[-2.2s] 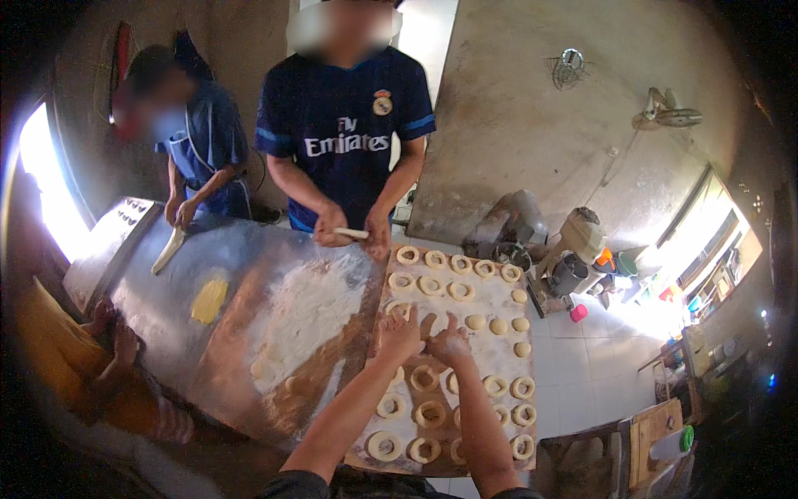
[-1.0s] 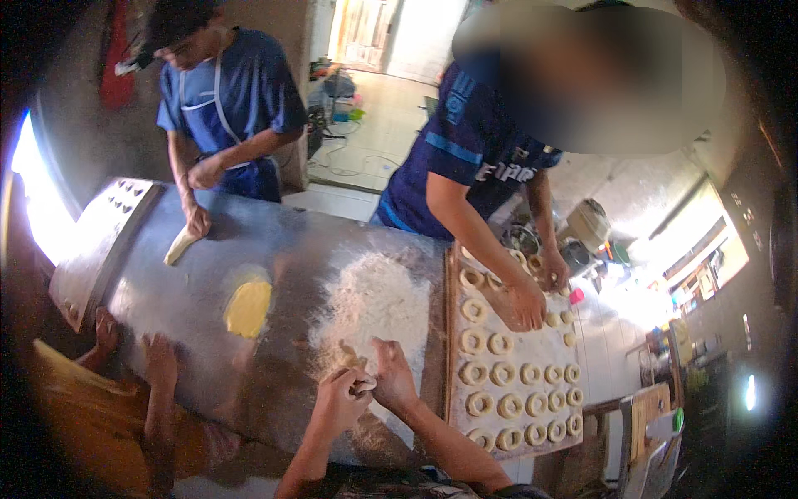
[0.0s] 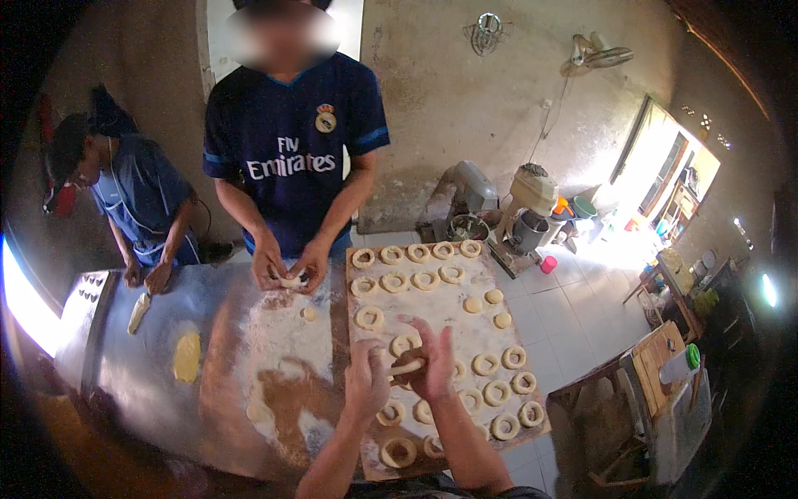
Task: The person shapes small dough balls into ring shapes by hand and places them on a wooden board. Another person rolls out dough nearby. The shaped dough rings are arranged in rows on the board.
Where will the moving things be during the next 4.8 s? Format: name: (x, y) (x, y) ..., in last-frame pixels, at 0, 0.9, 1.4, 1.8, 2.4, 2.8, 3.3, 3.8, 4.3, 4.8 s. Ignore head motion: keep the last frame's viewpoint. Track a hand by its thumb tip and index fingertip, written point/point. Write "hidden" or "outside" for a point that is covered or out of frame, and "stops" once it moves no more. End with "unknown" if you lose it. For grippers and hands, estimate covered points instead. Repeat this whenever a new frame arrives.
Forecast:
dough ring: (405, 367) (437, 336) (439, 344) stops
dough ring: hidden hidden (263, 390) (256, 395) (240, 382) (240, 381) (388, 357) (482, 331) (494, 311) (473, 307)
left hand: (376, 353)/(378, 346) (431, 313)/(410, 296) (373, 364)/(357, 340) (267, 407)/(266, 408) (255, 389)/(247, 375) (246, 376)/(239, 361) (355, 343)/(355, 335) (465, 326)/(461, 313) (485, 295)/(472, 287) (462, 329)/(455, 301)
right hand: (425, 332)/(394, 317) (438, 318)/(460, 294) (382, 363)/(381, 338) (266, 393)/(271, 380) (254, 370)/(259, 339) (259, 362)/(256, 355) (416, 317)/(385, 308) (481, 308)/(464, 303) (495, 288)/(476, 290) (471, 327)/(491, 298)

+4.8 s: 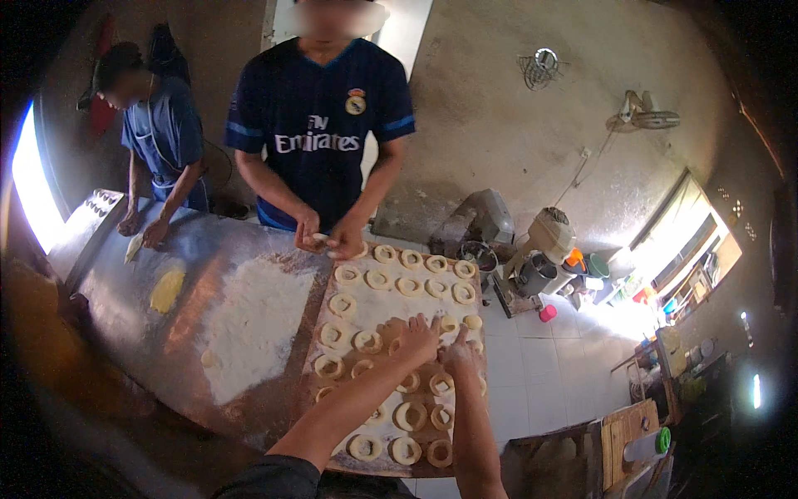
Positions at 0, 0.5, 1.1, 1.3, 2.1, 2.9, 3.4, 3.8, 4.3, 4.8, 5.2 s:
dough ring: (445, 326) hidden hidden hidden (434, 354) stops
dough ring: hidden (274, 350) (212, 343) (219, 348) (313, 336) (442, 318) (432, 323) (433, 322) hidden hidden hidden
dough ring: (472, 347) (472, 347) (472, 347) (472, 347) (472, 347) hidden hidden (454, 340) (244, 351) (230, 343) (222, 338)
left hand: (430, 345)/(432, 316) (272, 352)/(267, 341) (213, 352)/(217, 351) (221, 354)/(219, 347) (311, 328)/(315, 318) (444, 289)/(425, 278) (422, 326)/(411, 292) (356, 365)/(344, 346) (233, 382)/(234, 374) (222, 347)/(219, 340) (212, 334)/(203, 314)
right hand: (441, 346)/(469, 323) (278, 358)/(278, 345) (218, 349)/(224, 331) (233, 346)/(240, 325) (339, 316)/(330, 299) (453, 289)/(454, 288) (440, 320)/(461, 300) (448, 344)/(453, 333) (236, 350)/(247, 345) (227, 345)/(233, 328) (224, 334)/(222, 322)

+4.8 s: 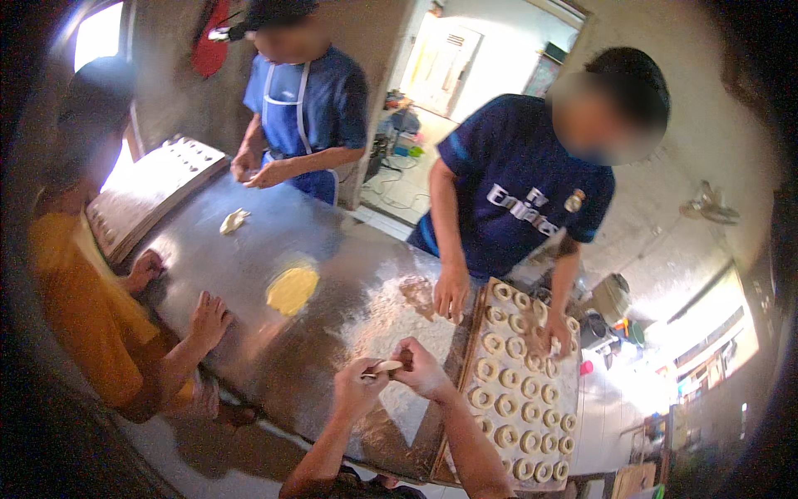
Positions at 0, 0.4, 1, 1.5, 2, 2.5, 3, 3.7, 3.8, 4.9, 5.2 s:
dough ring: (387, 367) (388, 363) (459, 378) (551, 396) (582, 397) (581, 392) (574, 394) stops
left hand: (387, 373)/(379, 363) (378, 359)/(375, 337) (458, 376)/(454, 358) (552, 380)/(545, 373) (579, 382)/(574, 383) (591, 386)/(585, 382) (574, 365)/(563, 346) (557, 390)/(561, 361) (561, 402)/(559, 375) (447, 426)/(419, 425) (451, 439)/(429, 429)
right hand: (386, 370)/(394, 352) (401, 362)/(389, 346) (479, 377)/(473, 356) (570, 375)/(565, 352) (617, 387)/(597, 365) (604, 384)/(589, 372) (574, 377)/(586, 370) (551, 392)/(573, 374) (565, 398)/(584, 382) (581, 444)/(560, 458) (596, 431)/(568, 437)

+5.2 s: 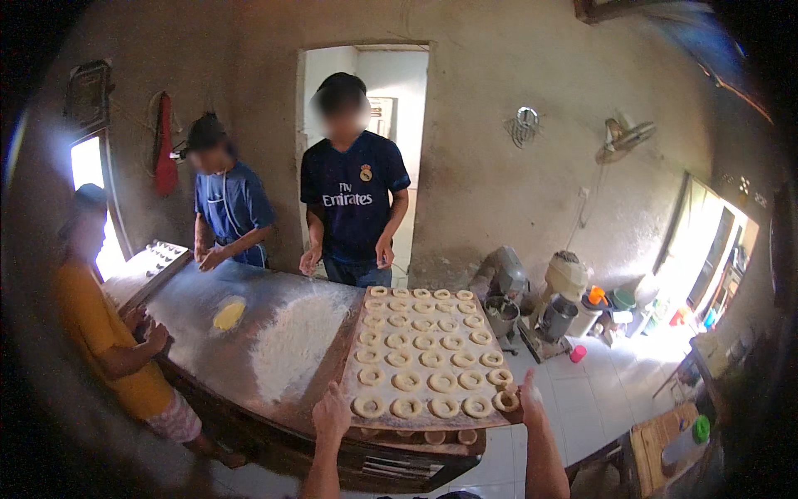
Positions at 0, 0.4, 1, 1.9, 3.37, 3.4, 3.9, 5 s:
wooden board of dough rings: (426, 349) (466, 335) (593, 224) hidden hidden hidden hidden hidden
left hand: (338, 384)/(333, 389) (408, 442)/(419, 435) (535, 498)/(537, 479) unknown
right hand: (533, 368)/(510, 387) (583, 359)/(580, 355) (647, 293)/(627, 286) unknown

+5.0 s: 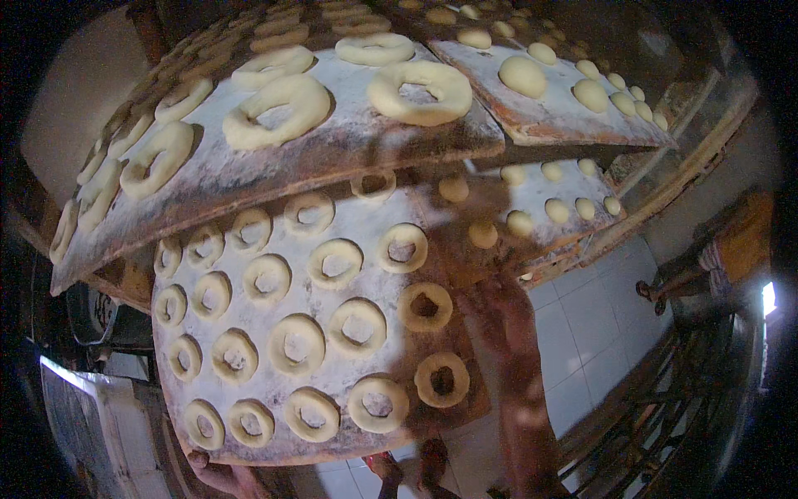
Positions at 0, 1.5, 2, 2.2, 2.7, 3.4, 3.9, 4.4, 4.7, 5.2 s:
wooden board of dough rings: (302, 293) (299, 329) (310, 364) (296, 367) (263, 336) (245, 347) hidden hidden hidden hidden
dough ring: hidden hidden hidden hidden hidden hidden hidden hidden (681, 497) (695, 467)
left hand: (206, 445)/(187, 429) (196, 439)/(180, 392) (193, 417)/(178, 374) (204, 415)/(179, 376) (177, 368)/(176, 347) (152, 379)/(157, 359) (542, 443)/(540, 429) unknown
right hand: (491, 287)/(483, 257) (501, 352)/(459, 333) (419, 409)/(384, 394) (385, 400)/(355, 387) (561, 323)/(548, 310) (553, 330)/(529, 320) outside unknown

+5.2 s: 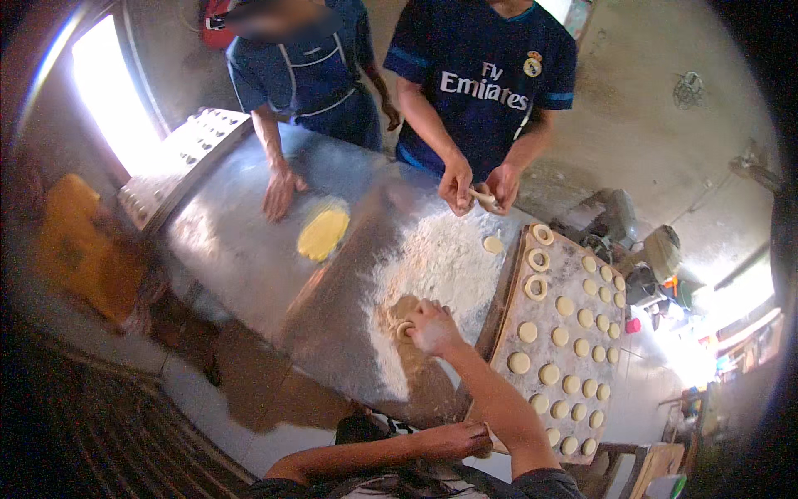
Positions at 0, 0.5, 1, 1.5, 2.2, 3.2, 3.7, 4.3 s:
dough ring: (404, 331) (450, 367) (451, 385) (479, 414) (527, 441) (487, 419) (483, 421) hidden
small dough disc: hidden (529, 423) (529, 423) (529, 423) (529, 423) (523, 409) (520, 402) (423, 330)
left hand: (478, 448)/(486, 441) (429, 354)/(434, 332) (448, 384)/(455, 375) (487, 408)/(488, 388) (544, 424)/(541, 419) (487, 418)/(495, 386) (493, 393)/(499, 373) (402, 354)/(405, 337)
right hand: (408, 328)/(415, 313) (449, 370)/(462, 360) (461, 371)/(489, 360) (523, 400)/(528, 376) (548, 420)/(545, 405) (493, 422)/(529, 405) (537, 402)/(545, 406) (419, 325)/(432, 317)

